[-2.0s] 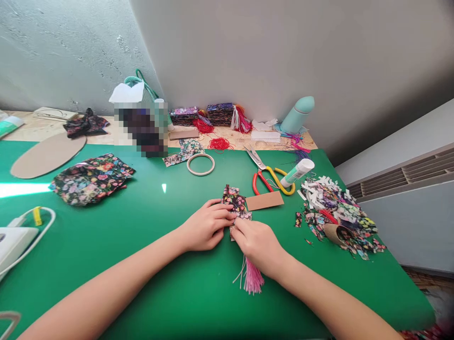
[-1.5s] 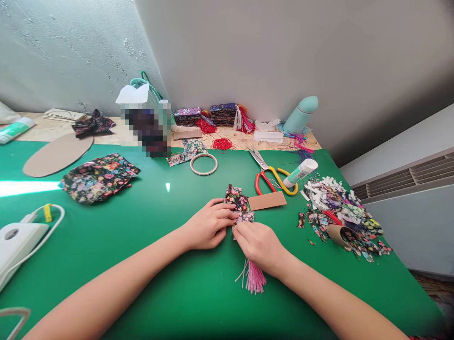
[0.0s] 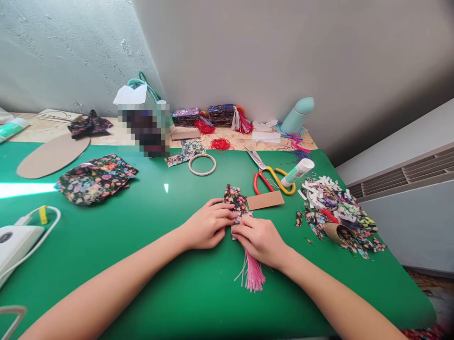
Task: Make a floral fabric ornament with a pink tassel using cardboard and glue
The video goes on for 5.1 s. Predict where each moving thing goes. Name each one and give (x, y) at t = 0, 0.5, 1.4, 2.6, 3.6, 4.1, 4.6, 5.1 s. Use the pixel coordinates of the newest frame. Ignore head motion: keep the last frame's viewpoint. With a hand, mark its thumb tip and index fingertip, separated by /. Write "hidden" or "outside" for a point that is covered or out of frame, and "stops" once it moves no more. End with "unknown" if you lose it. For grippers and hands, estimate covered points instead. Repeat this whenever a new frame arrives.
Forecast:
right hand: (236, 231)/(235, 235) (235, 231)/(237, 234) (237, 226)/(237, 232) (322, 189)/(323, 195) (237, 233)/(235, 239) stops

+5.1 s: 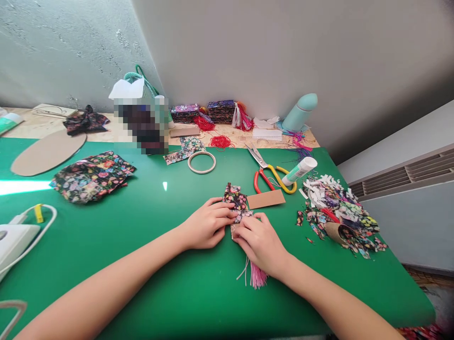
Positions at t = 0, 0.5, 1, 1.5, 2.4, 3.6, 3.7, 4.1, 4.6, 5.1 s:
left hand: (224, 227)/(239, 225) (225, 227)/(240, 224) (224, 227)/(240, 224) (223, 227)/(239, 225) (223, 224)/(243, 216) (227, 222)/(231, 223) (227, 226)/(233, 226) (228, 232)/(234, 233) (227, 240)/(236, 232) (227, 233)/(244, 218)
right hand: (237, 233)/(235, 239) (236, 232)/(235, 236) (237, 233)/(236, 237) (256, 217)/(253, 222) (273, 207)/(270, 207) (252, 221)/(246, 219) (253, 224)/(244, 220) (252, 231)/(245, 233) (259, 211)/(255, 207) (259, 205)/(260, 199)

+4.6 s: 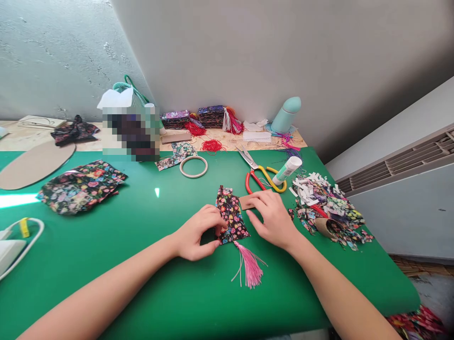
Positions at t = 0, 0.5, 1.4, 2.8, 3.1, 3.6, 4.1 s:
brown cardboard strip: (255, 199) (254, 202) (236, 234) (237, 236) (237, 230) (240, 234) (243, 236)
left hand: (220, 242)/(228, 233) (220, 235)/(236, 219) (219, 226)/(234, 213) (218, 223)/(233, 218) (219, 224)/(234, 218) (218, 223)/(233, 219) (219, 226)/(235, 222)
right hand: (251, 211)/(246, 207) (251, 206)/(252, 199) (239, 235)/(241, 241) (242, 234)/(242, 242) (245, 228)/(243, 235) (249, 232)/(248, 239) (252, 233)/(255, 241)

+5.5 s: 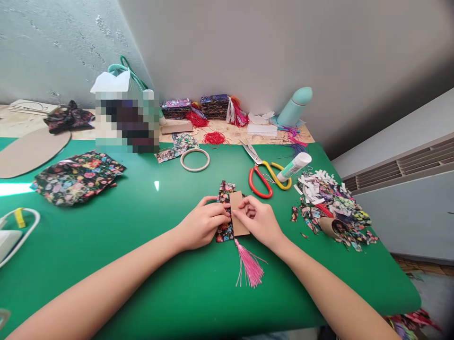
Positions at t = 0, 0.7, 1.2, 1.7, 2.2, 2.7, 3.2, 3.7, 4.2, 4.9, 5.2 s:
brown cardboard strip: (239, 213) (247, 210) (246, 213) (238, 215) (235, 214) (237, 213) (233, 214) (231, 213) (227, 222) (226, 218) (230, 213)
left hand: (218, 219)/(232, 224) (220, 220)/(231, 225) (222, 220)/(232, 224) (218, 218)/(231, 221) (218, 217)/(230, 222) (222, 219)/(228, 221) (219, 221)/(225, 224) (217, 213)/(233, 206) (220, 215)/(236, 207) (225, 218)/(232, 216) (223, 218)/(234, 212)
right hand: (235, 210)/(241, 212) (243, 206)/(249, 208) (243, 212)/(247, 211) (237, 215)/(240, 213) (234, 214)/(235, 212) (235, 214)/(236, 211) (235, 217)/(231, 211) (233, 217)/(231, 205) (232, 219)/(231, 210) (240, 218)/(231, 206) (245, 211)/(235, 213)

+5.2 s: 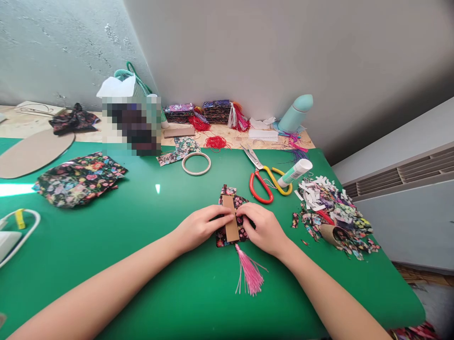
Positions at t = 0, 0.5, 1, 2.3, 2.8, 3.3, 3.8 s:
brown cardboard strip: (231, 218) (223, 221) (222, 221) (230, 218) (237, 214) (244, 213) (245, 213)
left hand: (223, 223)/(235, 218) (220, 223)/(228, 224) (219, 223)/(228, 226) (224, 225)/(238, 208) (224, 226)/(235, 223) stops
right hand: (246, 217)/(236, 218) (244, 218)/(233, 221) (243, 220)/(234, 222) (235, 230)/(233, 210) (244, 223)/(237, 209) (251, 222)/(242, 206) (251, 224)/(241, 209)

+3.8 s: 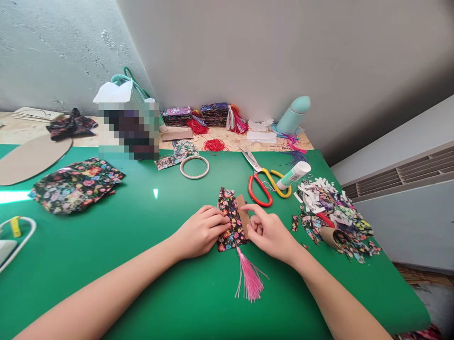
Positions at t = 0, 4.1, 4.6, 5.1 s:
floral fabric ornament with pink tassel: (232, 223) (224, 228) stops

